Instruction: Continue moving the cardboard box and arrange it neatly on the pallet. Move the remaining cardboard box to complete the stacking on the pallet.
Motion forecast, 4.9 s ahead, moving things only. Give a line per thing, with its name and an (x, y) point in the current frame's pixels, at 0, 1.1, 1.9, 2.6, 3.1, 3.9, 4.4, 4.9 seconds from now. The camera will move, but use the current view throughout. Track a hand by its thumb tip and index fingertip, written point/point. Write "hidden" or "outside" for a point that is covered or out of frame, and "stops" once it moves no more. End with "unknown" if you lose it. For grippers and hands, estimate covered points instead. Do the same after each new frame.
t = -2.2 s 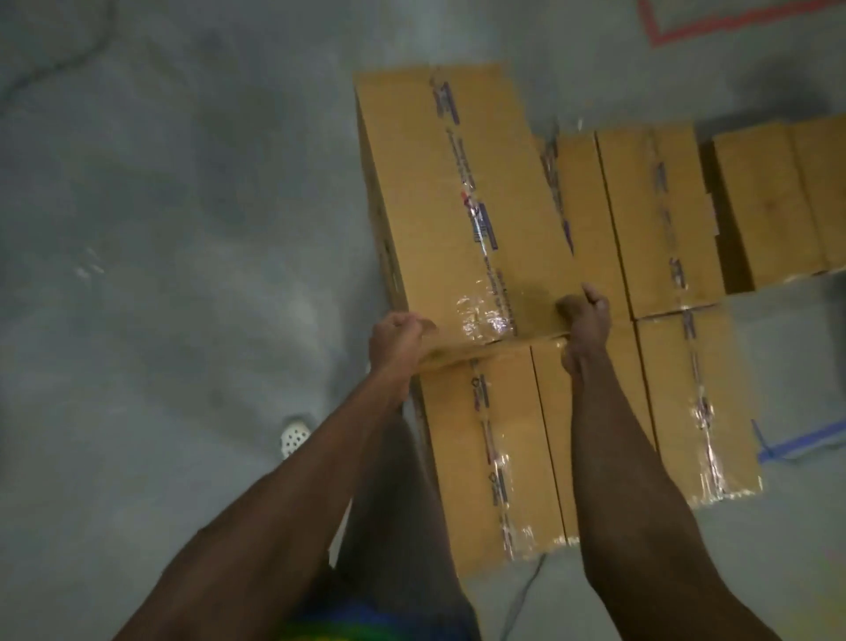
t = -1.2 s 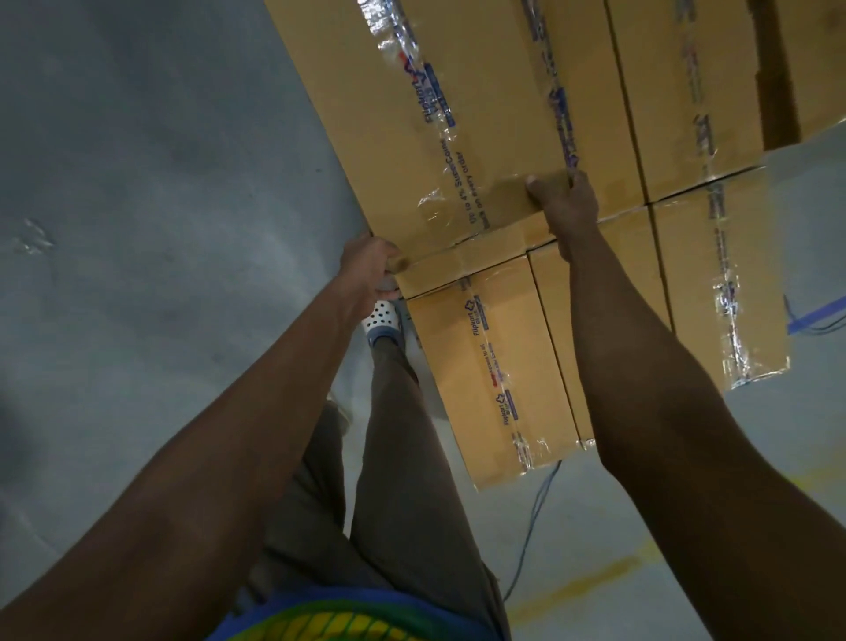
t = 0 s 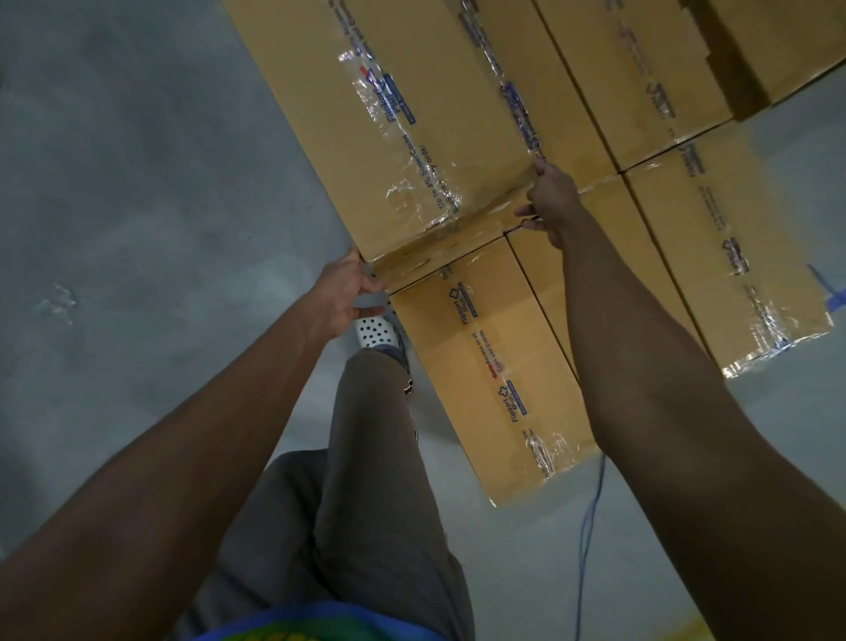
cardboard box with Flipkart-printed clear tape: (393, 119) (392, 127) (373, 154) stops
left hand: (373, 295)/(362, 244) (378, 302)/(369, 258) (305, 512)/(290, 475) outside outside outside outside outside
right hand: (541, 196)/(532, 164) (543, 211)/(538, 176) (447, 493)/(464, 460) outside outside outside outside outside

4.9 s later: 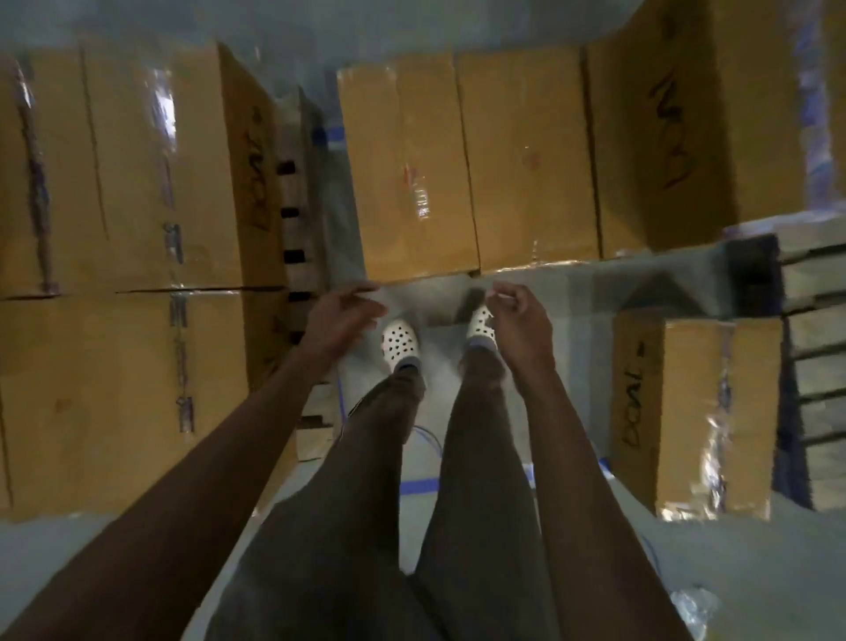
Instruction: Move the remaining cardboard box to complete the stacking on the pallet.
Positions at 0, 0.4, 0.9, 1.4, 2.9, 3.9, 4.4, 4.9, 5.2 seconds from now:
cardboard box with clear tape and red mark: (407, 169) (407, 169) (413, 192) (396, 167) outside outside outside outside outside
left hand: (386, 307)/(383, 293) (392, 262)/(364, 272) (383, 266)/(370, 273) (353, 223)/(344, 234) outside outside outside outside outside
right hand: (492, 299)/(491, 289) (463, 240)/(466, 236) (444, 266)/(473, 248) (439, 212)/(477, 218) outside outside outside outside outside

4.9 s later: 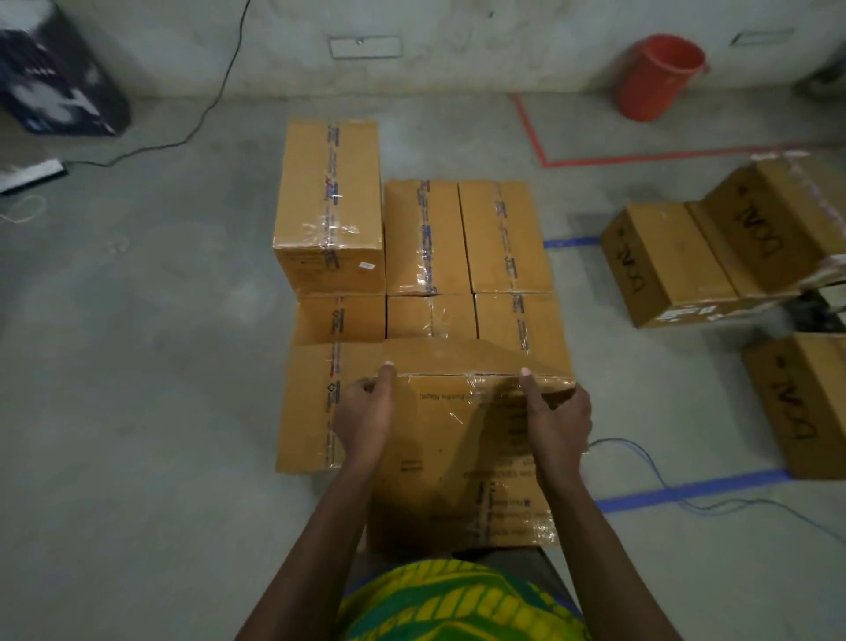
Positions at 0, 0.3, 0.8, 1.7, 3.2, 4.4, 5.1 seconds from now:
cardboard box with clear tape and red mark: (463, 447) (466, 401) (466, 197) (432, 213) (435, 217) (430, 215) (435, 194)
left hand: (384, 363)/(390, 396) (392, 288)/(394, 326) (412, 195)/(412, 185) (404, 274)/(393, 257) (383, 247)/(373, 238) (380, 263)/(379, 244) (450, 440)/(420, 414)
right hand: (522, 367)/(565, 379) (531, 301)/(582, 316) (548, 201)/(556, 200) (454, 264)/(467, 244) (423, 254)/(428, 235) (473, 268)/(487, 250) (494, 420)/(513, 395)

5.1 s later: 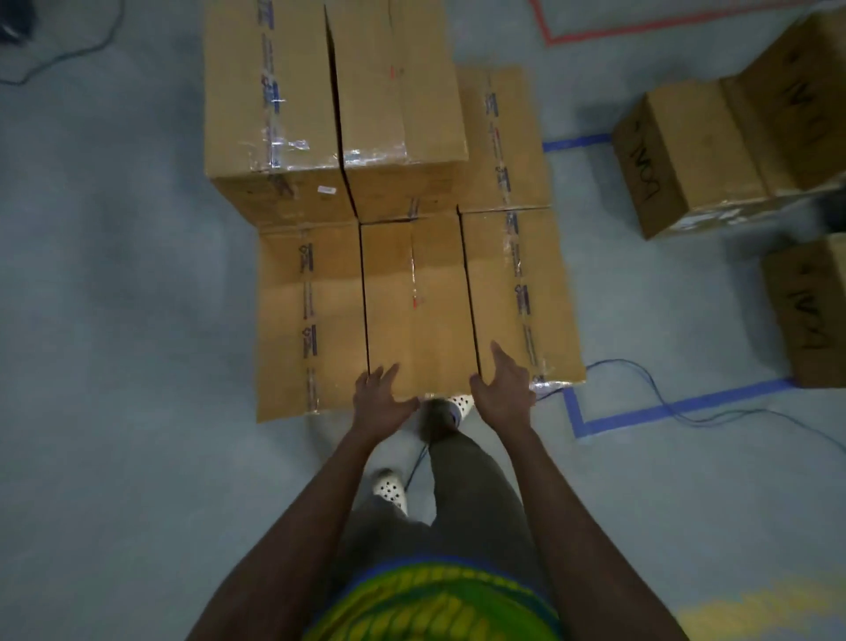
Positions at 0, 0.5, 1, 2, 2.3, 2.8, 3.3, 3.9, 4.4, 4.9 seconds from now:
left hand: (425, 397)/(393, 367) (379, 469)/(356, 431) (342, 389)/(333, 366) (18, 232)/(32, 229) outside (91, 90)/(111, 105) (182, 50)/(200, 57) (208, 35)/(216, 46) (202, 38)/(213, 41) (204, 37)/(216, 39)
right hand: (474, 374)/(497, 343) (421, 469)/(444, 428) (370, 391)/(388, 356) (102, 242)/(144, 230) (68, 167)/(112, 162) (167, 142)/(206, 150) (194, 125)/(235, 140) (189, 134)/(218, 149) (196, 133)/(210, 148) (189, 139)/(213, 156)

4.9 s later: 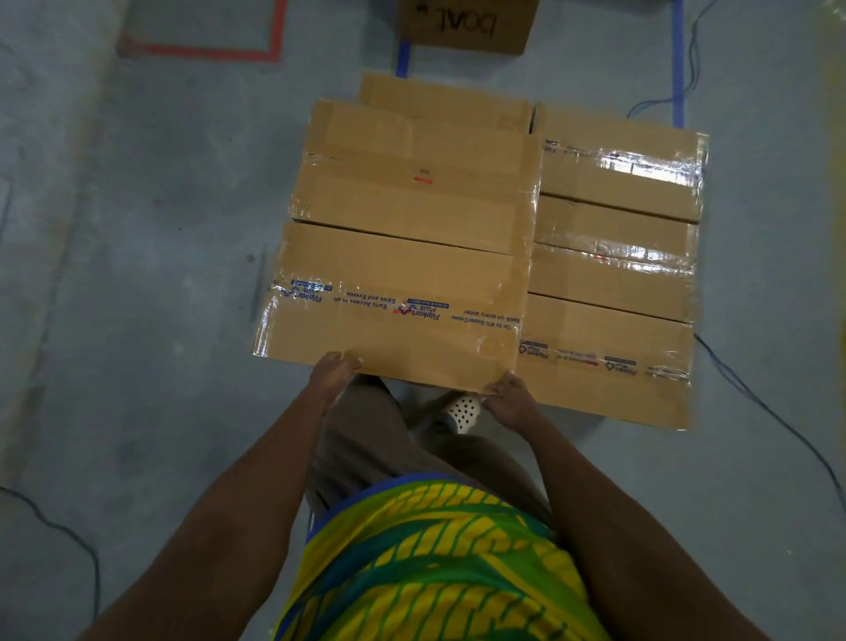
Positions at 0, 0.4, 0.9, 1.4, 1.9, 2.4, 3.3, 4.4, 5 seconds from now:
cardboard box with Flipkart-printed clear tape: (397, 309) (396, 315) (395, 322) (396, 324) (401, 329) (402, 332) (395, 332) (397, 321) (376, 291)
cardboard box with clear tape and red mark: (418, 177) (418, 177) (418, 177) (418, 177) (422, 180) (420, 181) (419, 180) (429, 193) (429, 193)
left hand: (363, 359)/(341, 355) (371, 279)/(368, 257) (368, 270)/(371, 226) (368, 257)/(334, 211) (327, 221)/(315, 214) (327, 216)/(295, 215) (327, 216)/(299, 214) (335, 266)/(321, 249) (427, 346)/(415, 319)
right hand: (489, 404)/(494, 388) (480, 298)/(490, 278) (484, 285)/(513, 252) (485, 282)/(513, 249) (486, 285)/(512, 251) (483, 284)/(510, 251) (476, 276)/(508, 248) (482, 313)/(511, 284) (500, 396)/(528, 365)

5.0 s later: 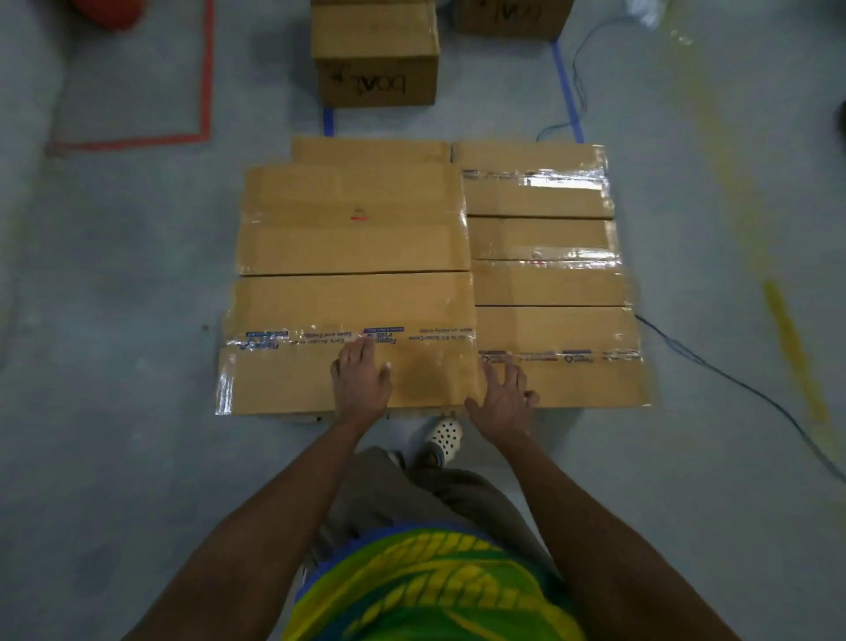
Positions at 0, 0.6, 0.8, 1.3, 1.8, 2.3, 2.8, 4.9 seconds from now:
left hand: (386, 366)/(370, 343) (552, 428)/(530, 394) (663, 425)/(634, 393) outside/(835, 375) outside outside outside outside
right hand: (465, 400)/(485, 365) (591, 479)/(623, 468) (702, 474)/(725, 468) outside outside outside outside outside

